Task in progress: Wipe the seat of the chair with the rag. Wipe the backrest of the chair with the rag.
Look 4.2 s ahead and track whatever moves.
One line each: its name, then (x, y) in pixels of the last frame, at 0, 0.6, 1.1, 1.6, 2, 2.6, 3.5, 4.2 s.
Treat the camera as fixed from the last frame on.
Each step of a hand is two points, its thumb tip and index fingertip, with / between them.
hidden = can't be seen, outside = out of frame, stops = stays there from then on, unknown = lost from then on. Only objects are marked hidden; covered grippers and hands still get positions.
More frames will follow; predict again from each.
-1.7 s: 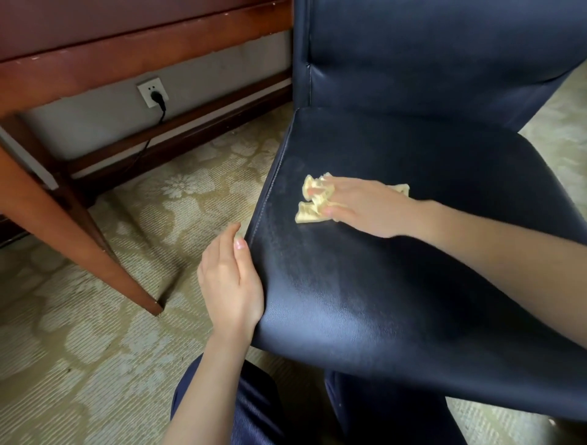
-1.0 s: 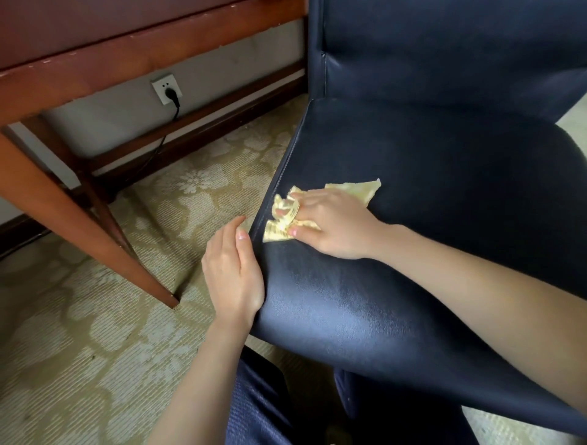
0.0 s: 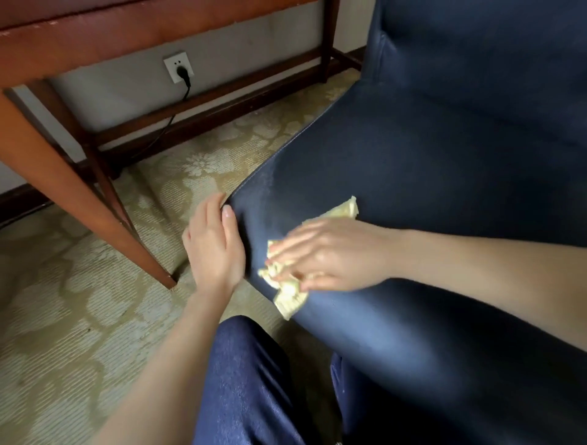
yellow rag: (298, 261) (273, 160) (311, 271) (479, 376) (560, 250) (584, 174) hidden hidden
black leather swivel chair: (440, 188) (420, 208) (431, 202) (500, 203) (494, 176) (495, 147) hidden hidden
left hand: (222, 207)/(222, 192) (252, 230)/(240, 200) (254, 211)/(249, 187) (389, 225)/(383, 184) (464, 241)/(464, 198) (505, 252)/(504, 191) unknown
right hand: (305, 310)/(282, 300) (265, 163)/(263, 160) (297, 320)/(287, 318) (466, 411)/(439, 373) (564, 268)/(547, 257) outside/(580, 182) unknown

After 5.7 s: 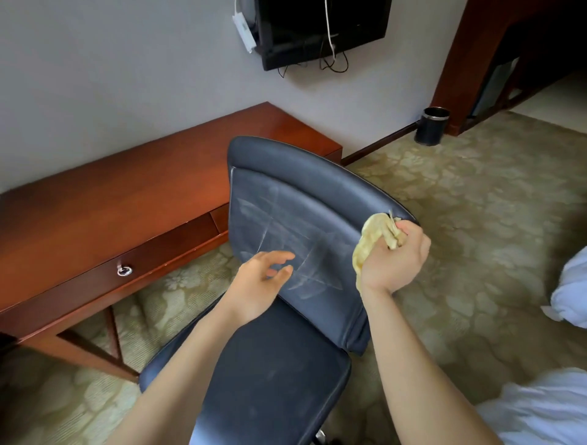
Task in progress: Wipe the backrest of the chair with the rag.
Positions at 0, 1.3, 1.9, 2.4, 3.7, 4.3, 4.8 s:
yellow rag: (374, 240) (206, 175) (38, 266) (82, 217) (84, 227) (173, 163) (73, 200)
black leather swivel chair: (289, 298) (213, 271) (184, 283) (170, 297) (182, 292) (179, 291) (181, 279)
left hand: (287, 264)/(296, 254) (89, 235)/(55, 183) (44, 301)/outside (22, 322)/outside (39, 313)/outside (22, 314)/outside (22, 304)/outside
right hand: (393, 237)/(398, 222) (197, 168)/(201, 154) (17, 274)/outside (92, 187)/(87, 181) (96, 232)/(70, 222) (171, 152)/(177, 144) (47, 202)/(38, 189)

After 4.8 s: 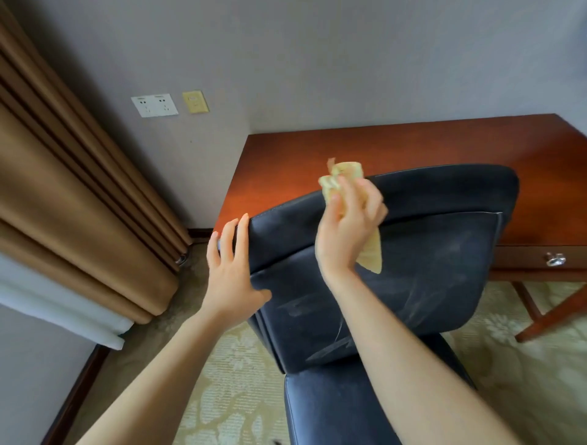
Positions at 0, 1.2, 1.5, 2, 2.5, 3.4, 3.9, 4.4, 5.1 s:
yellow rag: (353, 206) (437, 188) (309, 228) (360, 243) (446, 229) (299, 208) (306, 265) (438, 211) (440, 203)
black leather swivel chair: (376, 317) (366, 325) (372, 321) (371, 330) (368, 333) (372, 324) (369, 334) (383, 324) (372, 317)
left hand: (262, 290)/(243, 217) (235, 275)/(248, 211) (235, 265)/(249, 213) (229, 265)/(249, 213) (226, 266)/(249, 213) (232, 282)/(227, 225) (229, 259)/(237, 212) (309, 231)/(315, 178) (306, 237)/(317, 180)
right hand: (329, 199)/(328, 180) (420, 196)/(422, 176) (288, 230)/(280, 210) (324, 250)/(330, 241) (445, 233)/(452, 222) (285, 204)/(279, 189) (289, 267)/(278, 259) (444, 218)/(441, 206) (421, 192)/(427, 179)

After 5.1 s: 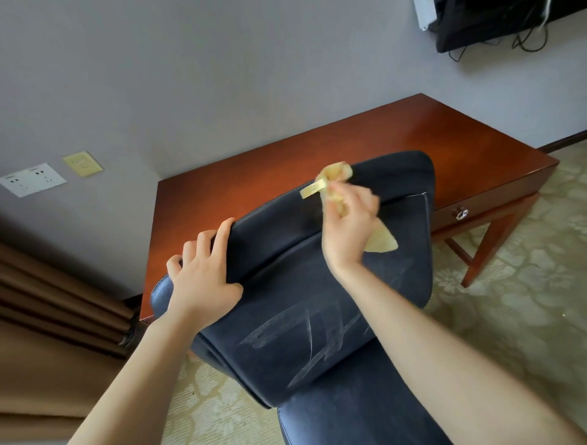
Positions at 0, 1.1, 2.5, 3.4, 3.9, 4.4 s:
yellow rag: (349, 202) (442, 173) (329, 393) (319, 422) outside (358, 393)
black leather swivel chair: (330, 330) (343, 328) (367, 393) stops
left hand: (236, 277)/(226, 215) (236, 278)/(225, 216) (277, 399)/(302, 387) (221, 403)/(260, 337) outside/(335, 405) (338, 387)/(336, 366)
right hand: (329, 197)/(330, 184) (431, 171)/(436, 165) (346, 360)/(337, 340) outside/(342, 422) (392, 392)/(374, 401) (356, 361)/(372, 353)

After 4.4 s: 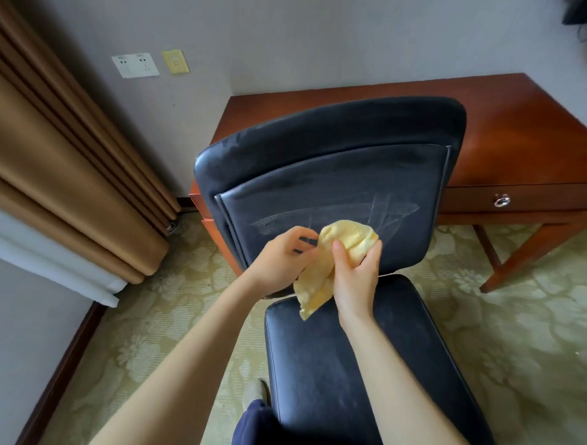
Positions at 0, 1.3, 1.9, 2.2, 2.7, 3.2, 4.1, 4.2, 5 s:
yellow rag: (330, 260) (300, 196) (418, 175) (313, 183) (291, 229) (242, 166) (259, 225) (265, 234) (364, 321)
black leather swivel chair: (339, 271) (338, 247) (337, 244) (344, 246) (347, 244) (345, 257) stops
left hand: (317, 248)/(321, 239) (233, 211)/(250, 142) (237, 215)/(251, 140) (238, 212)/(251, 138) (222, 201)/(250, 147) (206, 232)/(208, 187) (220, 265)/(214, 219) (219, 265)/(212, 220) (344, 319)/(334, 279)
right hand: (338, 239)/(352, 238) (281, 201)/(282, 190) (405, 178)/(422, 176) (303, 187)/(306, 179) (284, 230)/(273, 241) (248, 158)/(230, 155) (258, 222)/(253, 232) (264, 230)/(258, 240) (364, 275)/(359, 268)

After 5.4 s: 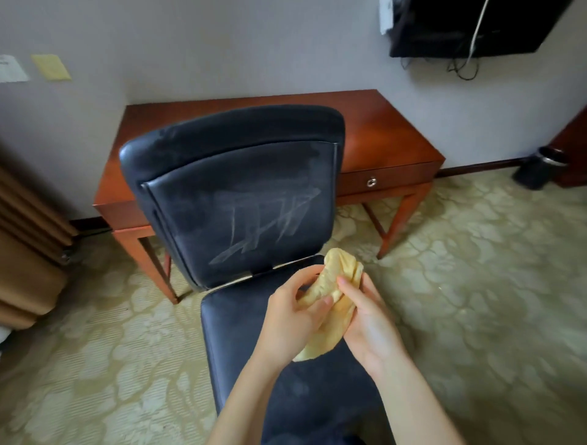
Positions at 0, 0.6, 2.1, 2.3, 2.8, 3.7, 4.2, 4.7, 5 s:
yellow rag: (330, 298) (427, 204) (312, 114) (307, 125) (349, 133) (320, 177) (304, 159) (222, 177) (297, 185)
black leather swivel chair: (261, 252) (261, 252) (274, 255) (266, 256) (263, 250) (250, 255) (257, 260) (249, 259) (253, 256)
left hand: (329, 297)/(333, 269) (422, 217)/(434, 195) (356, 180)/(323, 176) (342, 163)/(305, 153) (331, 174)/(298, 149) (331, 211)/(300, 207) (323, 218)/(294, 223) (315, 212)/(284, 226) (324, 218)/(281, 230)
right hand: (335, 277)/(331, 258) (414, 191)/(410, 178) (312, 105)/(298, 117) (291, 116)/(281, 125) (340, 124)/(339, 137) (315, 172)/(319, 180) (290, 161)/(294, 173) (208, 175)/(201, 185) (286, 183)/(287, 193)

